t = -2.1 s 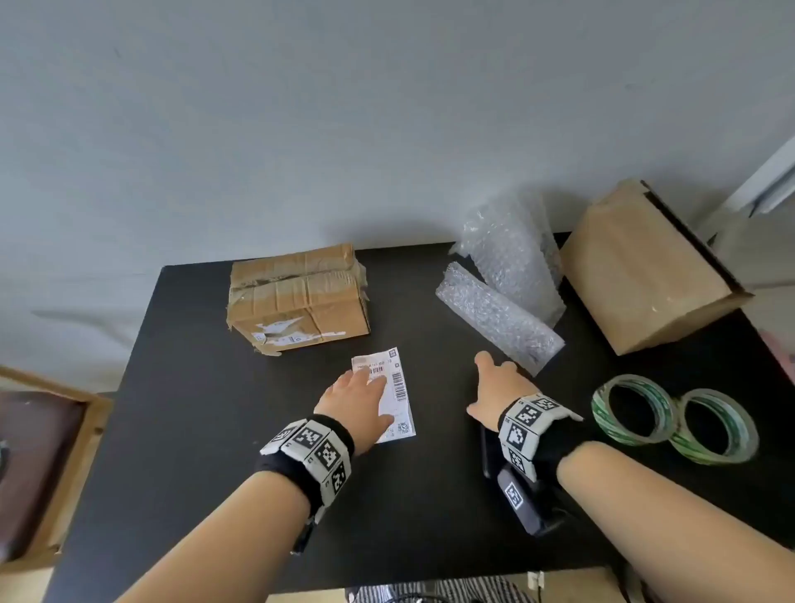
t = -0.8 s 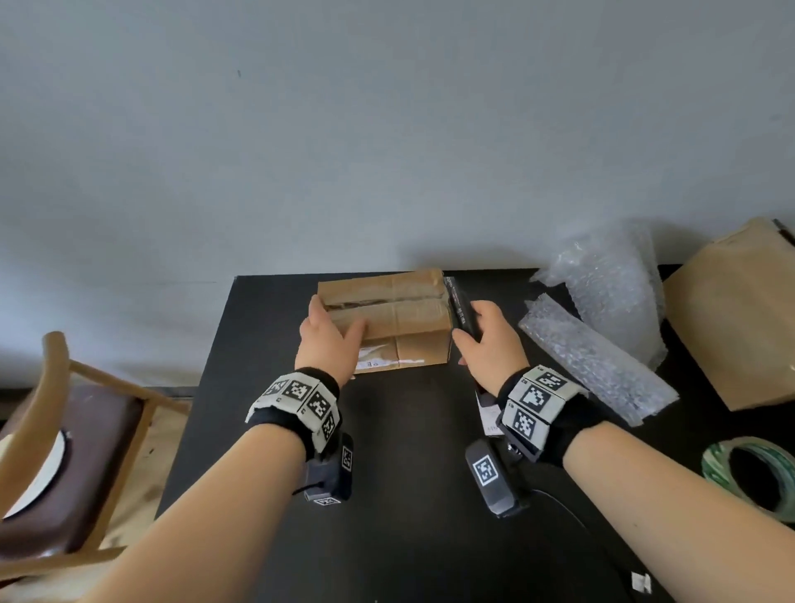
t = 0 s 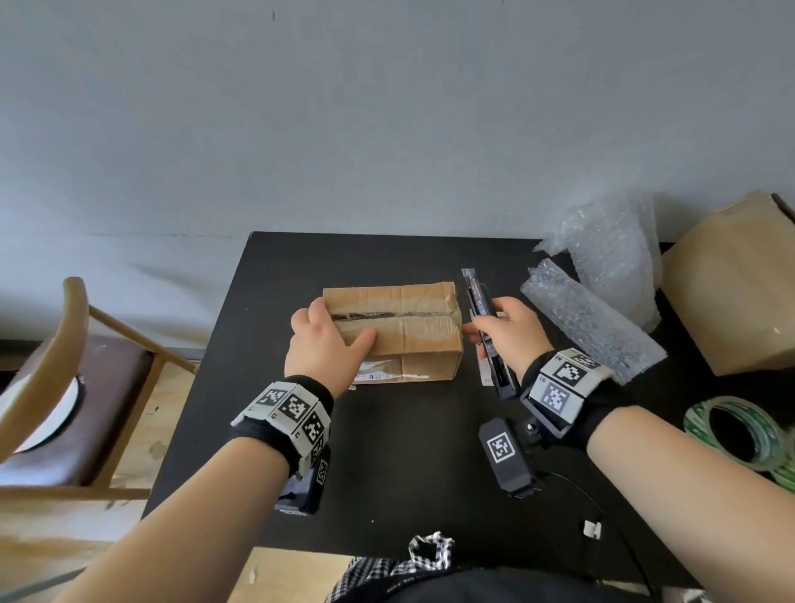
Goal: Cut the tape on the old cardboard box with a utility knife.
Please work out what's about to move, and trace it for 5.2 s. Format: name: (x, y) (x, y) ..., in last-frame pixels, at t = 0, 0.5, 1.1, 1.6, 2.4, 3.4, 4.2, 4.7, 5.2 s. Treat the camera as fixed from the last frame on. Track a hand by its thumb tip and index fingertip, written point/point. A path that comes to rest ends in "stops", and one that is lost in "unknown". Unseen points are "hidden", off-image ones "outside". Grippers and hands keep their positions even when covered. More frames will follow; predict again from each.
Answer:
black utility knife: (487, 329) (500, 337) (490, 323) (489, 320) (489, 327) (486, 342) (483, 333) (488, 342) (450, 309)
left hand: (372, 327)/(324, 297) (446, 327)/(415, 279) (447, 328)/(416, 280) (447, 330)/(416, 281) (448, 331)/(416, 280) (448, 331)/(417, 279) (452, 346)/(427, 316) (450, 342)/(427, 311) (395, 331)/(325, 298)
right hand: (476, 318)/(474, 307) (495, 324)/(487, 300) (490, 319)/(484, 294) (490, 319)/(486, 293) (494, 324)/(478, 321) (493, 336)/(483, 316) (492, 333)/(487, 339) (495, 335)/(479, 328) (449, 321)/(439, 283)

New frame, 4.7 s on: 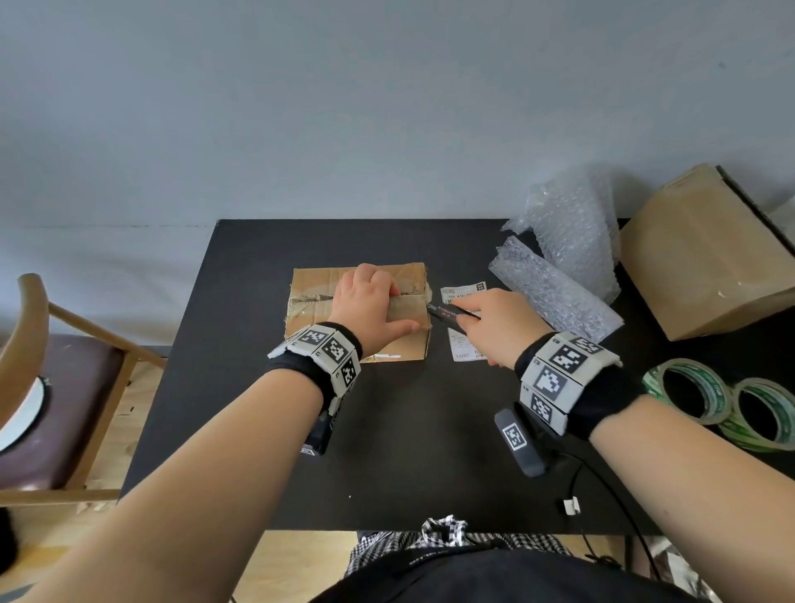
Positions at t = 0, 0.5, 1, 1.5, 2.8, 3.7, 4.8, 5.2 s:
black utility knife: (455, 316) (417, 285) (327, 293) (332, 294) (451, 272) (411, 311) (419, 283) (406, 288)
left hand: (419, 318)/(396, 290) (364, 310)/(293, 281) (300, 304)/(312, 309) (300, 306)/(310, 315) (390, 317)/(351, 275) (391, 339)/(353, 294) (396, 359)/(359, 275) (415, 327)/(346, 265)
right hand: (460, 308)/(446, 303) (415, 297)/(405, 260) (338, 291)/(331, 294) (360, 289)/(352, 289) (458, 277)/(448, 267) (431, 310)/(427, 311) (425, 292)/(428, 282) (406, 296)/(409, 293)

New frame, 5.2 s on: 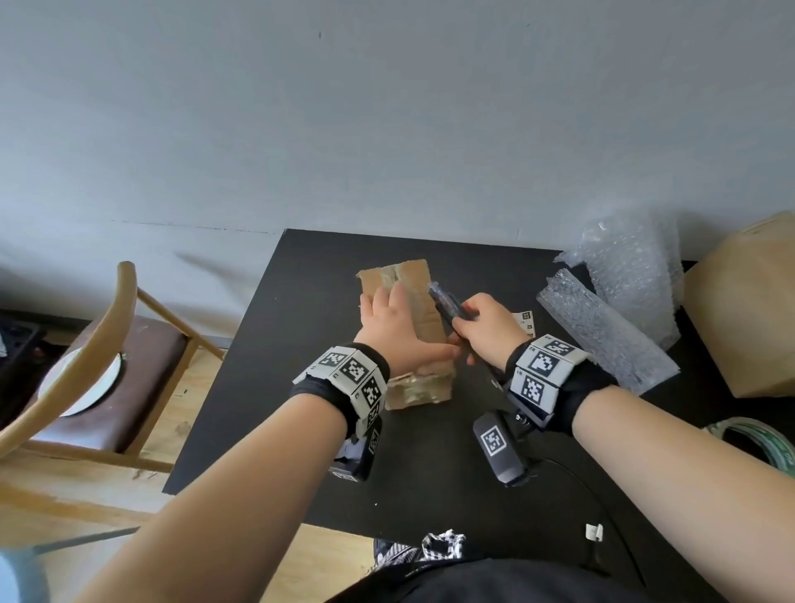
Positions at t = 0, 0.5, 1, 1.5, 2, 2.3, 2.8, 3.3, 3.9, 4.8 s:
worn taped cardboard box: (405, 333) (414, 335) (384, 329) stops
black utility knife: (452, 308) (473, 296) (475, 301) (471, 293) (466, 284) (462, 279) (464, 280) (470, 285) (477, 294) (480, 321)
left hand: (457, 346)/(397, 281) (418, 361)/(405, 308) (437, 340)/(406, 276) stops
right hand: (451, 316)/(454, 314) (469, 298)/(472, 292) (476, 314)/(468, 309) (478, 304)/(464, 306) (478, 296)/(468, 307) (475, 293)/(465, 303) (475, 297)/(465, 307) (478, 299)/(467, 310) (485, 303)/(485, 321) (488, 325)/(485, 338)

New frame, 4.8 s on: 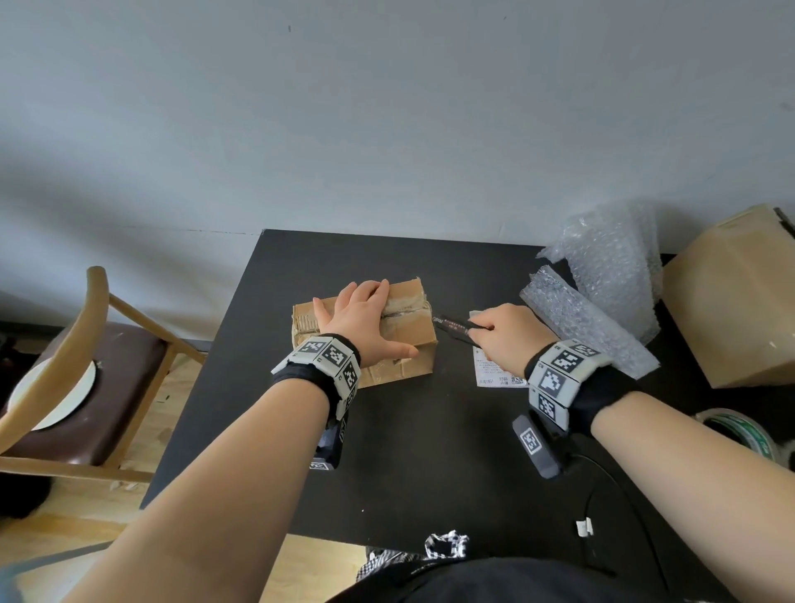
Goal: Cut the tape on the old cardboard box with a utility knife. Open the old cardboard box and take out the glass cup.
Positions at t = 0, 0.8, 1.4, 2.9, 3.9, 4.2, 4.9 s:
worn taped cardboard box: (365, 332) (365, 335) (365, 336) (359, 327) (343, 326) (358, 323) (364, 319)
black utility knife: (460, 329) (453, 329) (475, 334) (373, 416) stops
left hand: (420, 346)/(387, 275) (424, 340)/(403, 314) (415, 340)/(404, 304) (332, 336)/(327, 307) (332, 360)/(316, 314) (341, 358)/(334, 320) (336, 329)/(344, 322)
right hand: (472, 327)/(469, 339) (469, 323)/(471, 342) (483, 332)/(474, 328) (380, 323)/(381, 318) (378, 300)/(389, 279) (408, 262)/(415, 259) (365, 336)/(394, 285)

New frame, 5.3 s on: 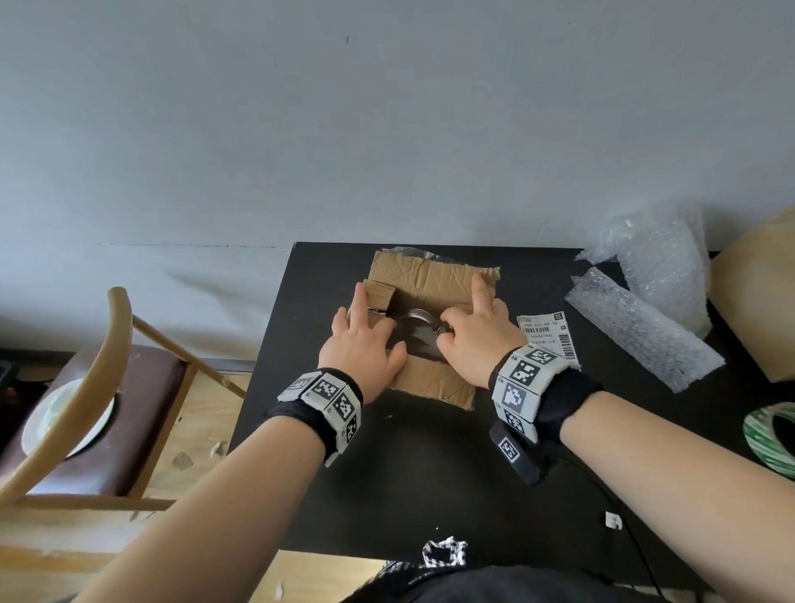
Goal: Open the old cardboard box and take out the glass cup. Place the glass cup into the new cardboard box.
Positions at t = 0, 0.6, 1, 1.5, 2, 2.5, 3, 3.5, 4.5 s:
worn taped cardboard box: (426, 328) (423, 325) (421, 330) (416, 325) (423, 323) (440, 279) (421, 281) (405, 275) (405, 275)
glass cup with yellow cartoon print: (420, 331) (420, 331) (420, 331) (420, 331) (408, 338) (423, 278) (430, 256) (439, 252) (712, 258)
left hand: (404, 339)/(397, 326) (382, 333)/(350, 278) (396, 347)/(338, 291) (403, 365)/(344, 299) (404, 368)/(398, 352) (401, 304)/(392, 299) (392, 302)/(379, 297) (437, 240)/(434, 261) (696, 272)/(660, 233)
right hand: (443, 330)/(444, 319) (487, 341)/(486, 312) (457, 356)/(506, 318) (452, 325)/(459, 293) (411, 311)/(427, 323) (441, 252)/(458, 276) (460, 237)/(476, 266) (441, 263)/(471, 265) (757, 253)/(735, 275)

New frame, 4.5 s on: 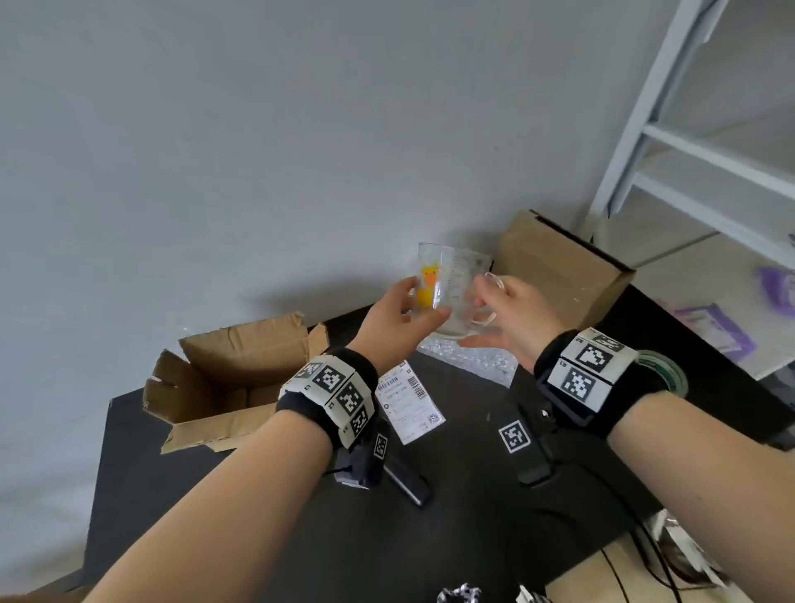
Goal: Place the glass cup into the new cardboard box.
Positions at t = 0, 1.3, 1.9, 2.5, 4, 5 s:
glass cup with yellow cartoon print: (452, 291) (595, 295) (614, 282) (541, 330) (567, 425) (547, 454)
smooth new cardboard box: (562, 271) (553, 265) (578, 249) (506, 294) (507, 406) (498, 403)
left hand: (448, 305)/(421, 278) (523, 234)/(502, 220) (539, 239)/(520, 242) (440, 278)/(427, 300) (460, 424)/(456, 396) (501, 489)/(492, 420)
right hand: (476, 277)/(472, 297) (636, 276)/(617, 277) (669, 268)/(641, 261) (596, 285)/(566, 289) (618, 384)/(599, 361) (593, 418)/(568, 424)

